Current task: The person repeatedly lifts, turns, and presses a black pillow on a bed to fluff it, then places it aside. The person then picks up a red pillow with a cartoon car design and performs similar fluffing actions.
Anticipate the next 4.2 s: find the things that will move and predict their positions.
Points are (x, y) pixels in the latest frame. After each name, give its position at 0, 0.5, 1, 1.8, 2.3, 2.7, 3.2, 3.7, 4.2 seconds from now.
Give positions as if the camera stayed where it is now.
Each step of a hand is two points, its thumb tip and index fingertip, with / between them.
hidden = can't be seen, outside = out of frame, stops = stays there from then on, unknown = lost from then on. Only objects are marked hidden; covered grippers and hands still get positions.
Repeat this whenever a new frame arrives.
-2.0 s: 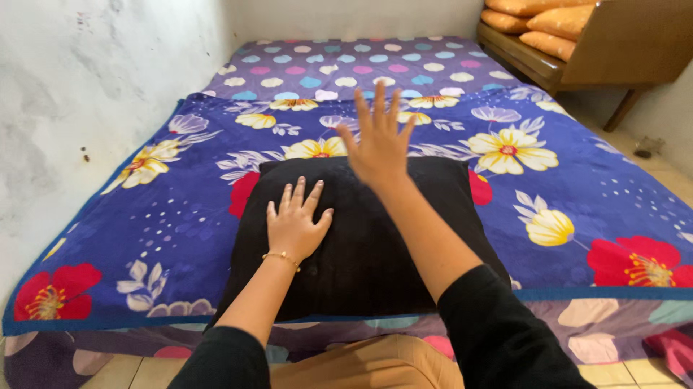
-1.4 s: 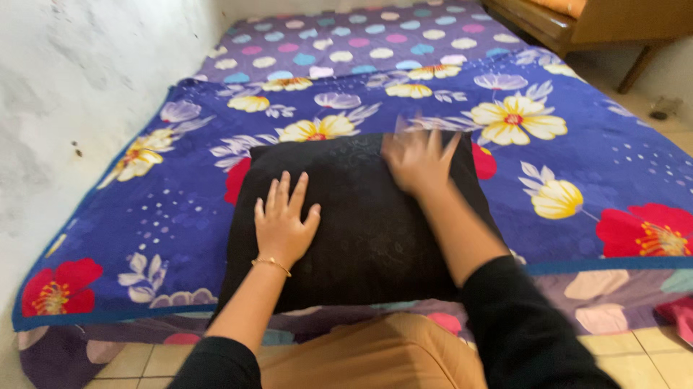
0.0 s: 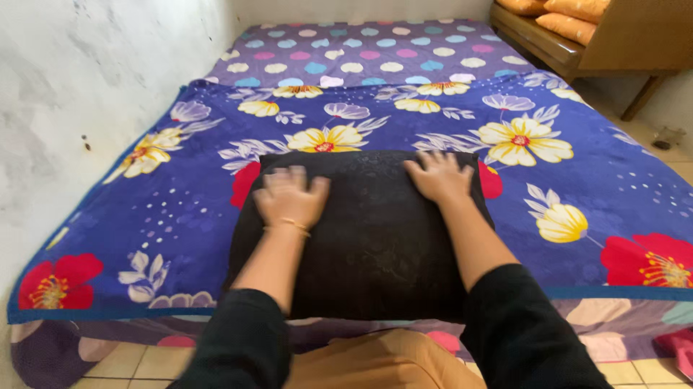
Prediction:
black pillow: (364, 232) (373, 233) (364, 237) (373, 172) (365, 191) (366, 189) (361, 189) (350, 195) (359, 200)
left hand: (321, 185)/(294, 170) (336, 180)/(330, 158) (270, 210)/(260, 217) (226, 114)/(222, 114) (271, 114)/(262, 114) (263, 113)/(253, 109) (319, 118)/(308, 130) (261, 127)/(243, 137) (229, 148)/(228, 144)
right hand: (404, 167)/(419, 152) (329, 179)/(339, 156) (446, 179)/(472, 172) (546, 102)/(545, 106) (542, 64)/(595, 38) (412, 102)/(422, 109) (402, 79)/(417, 68) (326, 130)/(347, 126) (479, 116)/(503, 103)

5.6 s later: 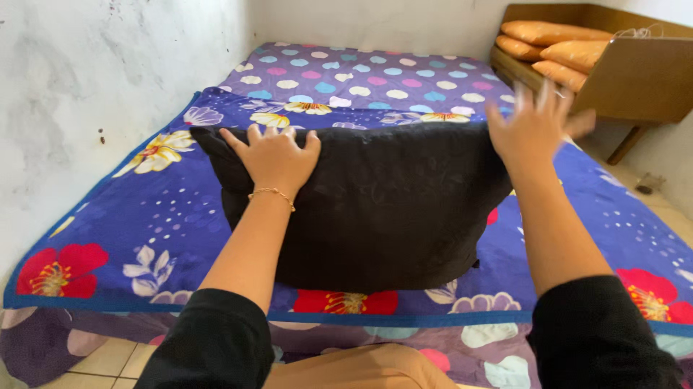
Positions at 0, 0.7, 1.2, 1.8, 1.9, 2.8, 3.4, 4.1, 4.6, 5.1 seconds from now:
black pillow: (363, 203) (367, 209) (365, 198) (364, 223) (354, 227) (357, 228) (361, 227) (364, 229) (364, 232) (366, 224)
left hand: (310, 136)/(291, 136) (306, 144)/(271, 141) (256, 160)/(229, 140) (267, 155)/(245, 165) (254, 192)/(238, 196) (308, 193)/(278, 181) (325, 211)/(291, 190) (322, 215)/(289, 193) (334, 173)/(294, 140) (331, 191)/(311, 172)
right hand: (487, 99)/(518, 78) (413, 120)/(428, 125) (492, 194)/(471, 191) (475, 188)/(476, 196) (459, 202)/(450, 207) (425, 197)/(427, 177) (340, 188)/(358, 164) (332, 187)/(341, 162) (383, 192)/(394, 174) (396, 159)/(416, 141)

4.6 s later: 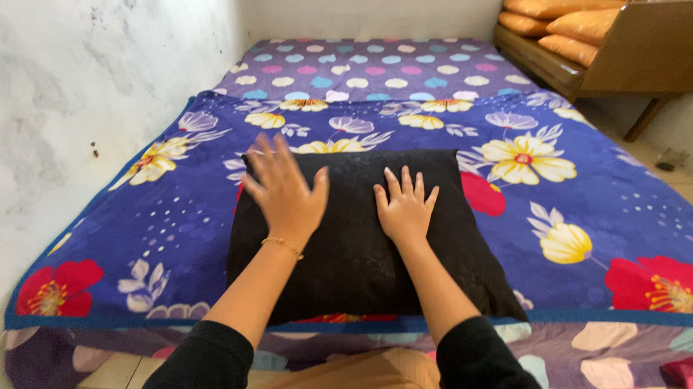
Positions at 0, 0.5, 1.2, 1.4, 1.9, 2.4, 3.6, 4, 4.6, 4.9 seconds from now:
black pillow: (360, 231) (363, 223) (362, 227) (362, 231) (360, 229) (373, 178) (378, 183) (374, 187) (364, 276) (362, 283)
left hand: (325, 172)/(280, 139) (326, 190)/(304, 170) (253, 206)/(255, 200) (264, 215)/(251, 210) (251, 219)/(255, 225) (227, 123)/(247, 147) (340, 137)/(317, 124) (292, 139)/(262, 147) (247, 241)/(233, 239) (241, 240)/(242, 252)
right hand: (379, 188)/(391, 169) (391, 154)/(412, 134) (484, 205)/(481, 201) (460, 195)/(461, 185) (464, 202)/(456, 196) (573, 100)/(513, 131) (444, 120)/(455, 125) (444, 129)/(453, 130) (471, 227)/(478, 212) (396, 228)/(402, 202)

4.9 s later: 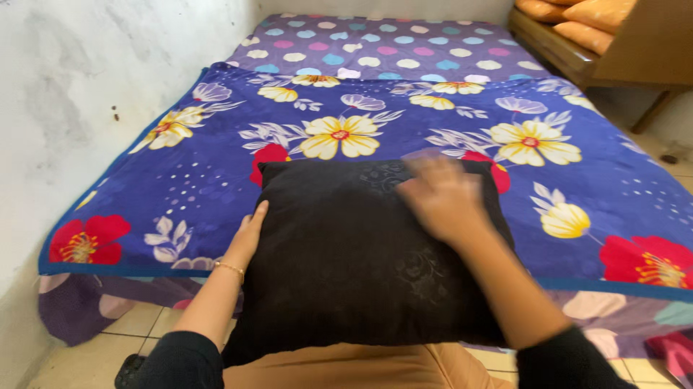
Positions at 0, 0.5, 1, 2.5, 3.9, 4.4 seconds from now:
black pillow: (374, 251) (381, 249) (385, 190) (391, 194) (121, 91) (119, 117)
left hand: (261, 208)/(259, 221) (263, 214)/(272, 228) (269, 137)/(253, 136) (392, 148)/(373, 121) (58, 188)/(2, 208) (168, 189)/(136, 166)
right hand: (409, 198)/(415, 175) (487, 188)/(492, 179) (508, 137)/(504, 147) (440, 162)/(456, 145) (237, 59)/(251, 42) (185, 153)/(191, 129)

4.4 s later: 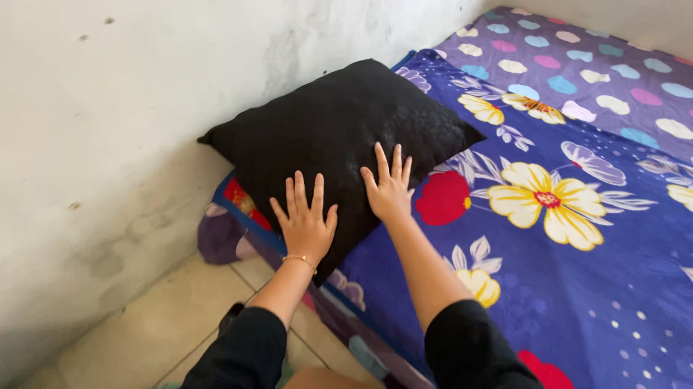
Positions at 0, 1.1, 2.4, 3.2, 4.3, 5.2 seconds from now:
black pillow: (336, 151) (388, 192) stops
red cartoon car pillow: hidden outside (601, 349) (639, 347) (595, 361) (608, 371)
left hand: (336, 209)/(320, 178) outside (495, 283)/(465, 252) (476, 234)/(466, 211) (605, 313)/(600, 270) (484, 246)/(446, 218)
right hand: (366, 174)/(381, 150) outside outside outside (640, 304)/(676, 290) outside

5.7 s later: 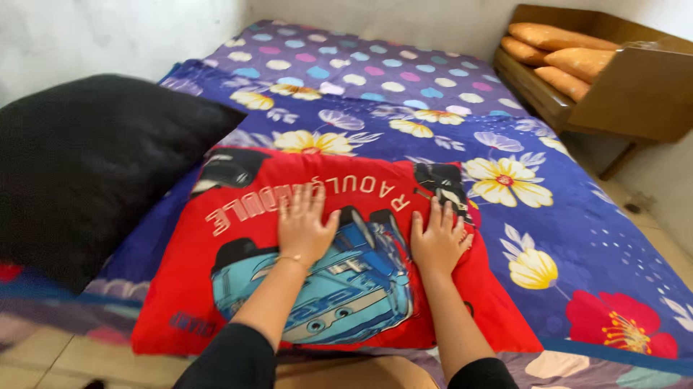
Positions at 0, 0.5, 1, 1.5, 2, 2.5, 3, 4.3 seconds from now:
red cartoon car pillow: (330, 249) (343, 239) (332, 242) (340, 246) (343, 217) (357, 230) (355, 221) (360, 205)
left hand: (341, 207)/(323, 179) (262, 181)/(217, 163) (354, 199)/(335, 171) (238, 200)/(208, 196) (222, 140)/(226, 140) (193, 131)/(199, 114) (300, 179)/(281, 152) (310, 188)/(300, 168)
right hand: (417, 211)/(437, 194) (419, 208)/(439, 192) (422, 209)/(443, 194) (418, 209)/(447, 194) (478, 186)/(476, 197) (528, 175)/(536, 161) (388, 178)/(404, 147) (328, 181)/(340, 142)

